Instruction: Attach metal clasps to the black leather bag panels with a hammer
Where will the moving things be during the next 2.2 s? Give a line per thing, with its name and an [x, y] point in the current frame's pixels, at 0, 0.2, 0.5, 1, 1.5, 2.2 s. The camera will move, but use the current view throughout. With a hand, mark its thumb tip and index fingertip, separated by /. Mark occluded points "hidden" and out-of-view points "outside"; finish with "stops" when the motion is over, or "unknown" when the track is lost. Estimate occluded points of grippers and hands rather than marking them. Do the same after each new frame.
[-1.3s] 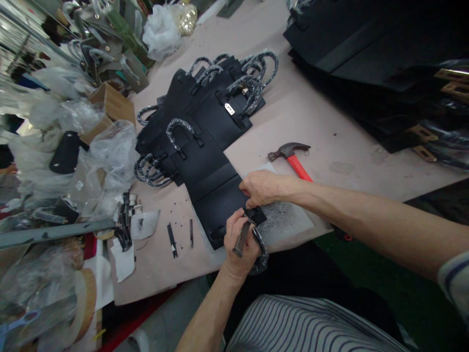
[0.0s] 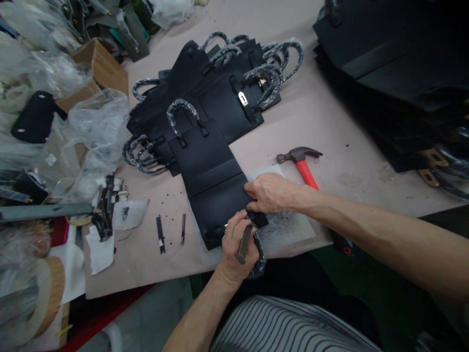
silver two-prong metal punch: [245, 243] [243, 241] [239, 235] [235, 229] [235, 230] [247, 219]
right hand: [250, 206]/[254, 197] [250, 205]/[253, 197] [251, 204]/[251, 196] [252, 205]/[250, 196] [253, 203]/[250, 195] [257, 197]/[255, 193]

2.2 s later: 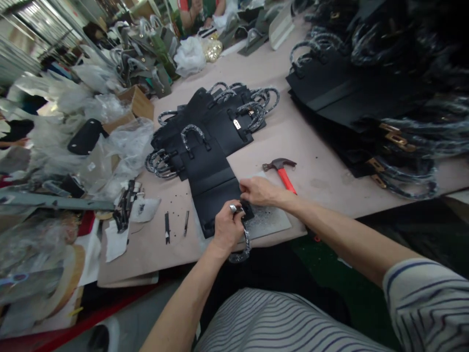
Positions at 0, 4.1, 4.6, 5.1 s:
silver two-prong metal punch: [235, 208] hidden hidden [146, 243]
black leather bag panel with handles: [211, 180] [202, 190] stops

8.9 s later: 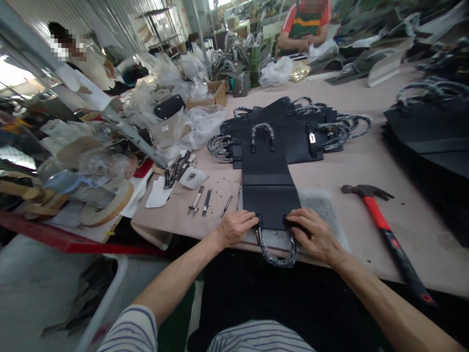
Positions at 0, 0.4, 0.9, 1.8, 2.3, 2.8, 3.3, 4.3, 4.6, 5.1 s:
flat dark metal punch: [207, 201] [207, 201] [207, 202] [251, 194] [258, 205] [259, 207] [263, 208] [266, 209] stops
left hand: [247, 225]/[258, 222] [209, 202]/[210, 200] [206, 206]/[206, 206] [257, 197]/[251, 192] [262, 211]/[260, 207] [265, 212]/[263, 210] [267, 213]/[266, 211] [270, 213]/[271, 212] stops
right hand: [293, 227]/[286, 221] [291, 222]/[286, 213] [291, 220]/[285, 213] [292, 219]/[287, 212] [292, 219]/[287, 212] [292, 219]/[288, 211] [293, 219]/[288, 212] [293, 220]/[288, 213] [303, 217]/[298, 210] [371, 235]/[372, 229]

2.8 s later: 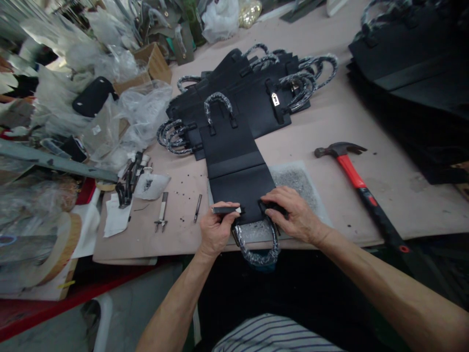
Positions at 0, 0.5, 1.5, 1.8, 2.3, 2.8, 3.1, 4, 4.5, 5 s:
red and black claw hammer: [361, 187] [361, 187] [361, 187] [361, 187] [361, 191] [316, 195] [379, 186] [345, 185] [347, 193] [347, 193]
flat dark metal punch: [226, 210] [231, 210] [235, 210] [239, 208] [238, 208] [237, 208] [238, 207] [239, 208] [239, 211] [232, 208]
left hand: [236, 211]/[234, 208] [239, 212]/[238, 208] [243, 210]/[243, 208] [244, 211]/[246, 209] [245, 212]/[247, 209] [244, 212]/[246, 209] [246, 212]/[247, 210] [246, 212]/[247, 206] [243, 211]/[246, 208] [240, 210]/[242, 208]
right hand: [268, 210]/[261, 203] [268, 210]/[261, 203] [269, 211]/[262, 204] [278, 206]/[272, 199] [350, 201]/[351, 192] [321, 220]/[340, 229] [338, 242]/[348, 247] [340, 191]/[338, 195] [260, 214]/[254, 198] [261, 213]/[255, 197]

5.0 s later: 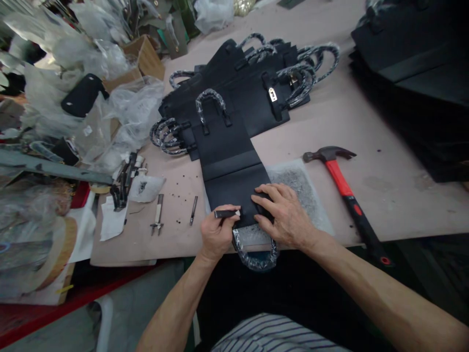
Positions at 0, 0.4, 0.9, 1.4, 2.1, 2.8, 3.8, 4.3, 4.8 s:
flat dark metal punch: [227, 213] [231, 214] [232, 215] [231, 210] [220, 203] [225, 206] [230, 209] stops
left hand: [236, 214]/[238, 211] [238, 214]/[240, 211] [241, 214]/[243, 210] [239, 211]/[242, 208] [232, 203]/[231, 201] [236, 208]/[237, 205] [239, 212]/[242, 208] stops
right hand: [258, 216]/[252, 200] [258, 216]/[252, 200] [258, 216]/[252, 199] [258, 215]/[252, 199] [258, 216]/[253, 200] [258, 224]/[249, 220] [260, 223]/[250, 221] [259, 222]/[253, 220] [270, 206]/[262, 198]

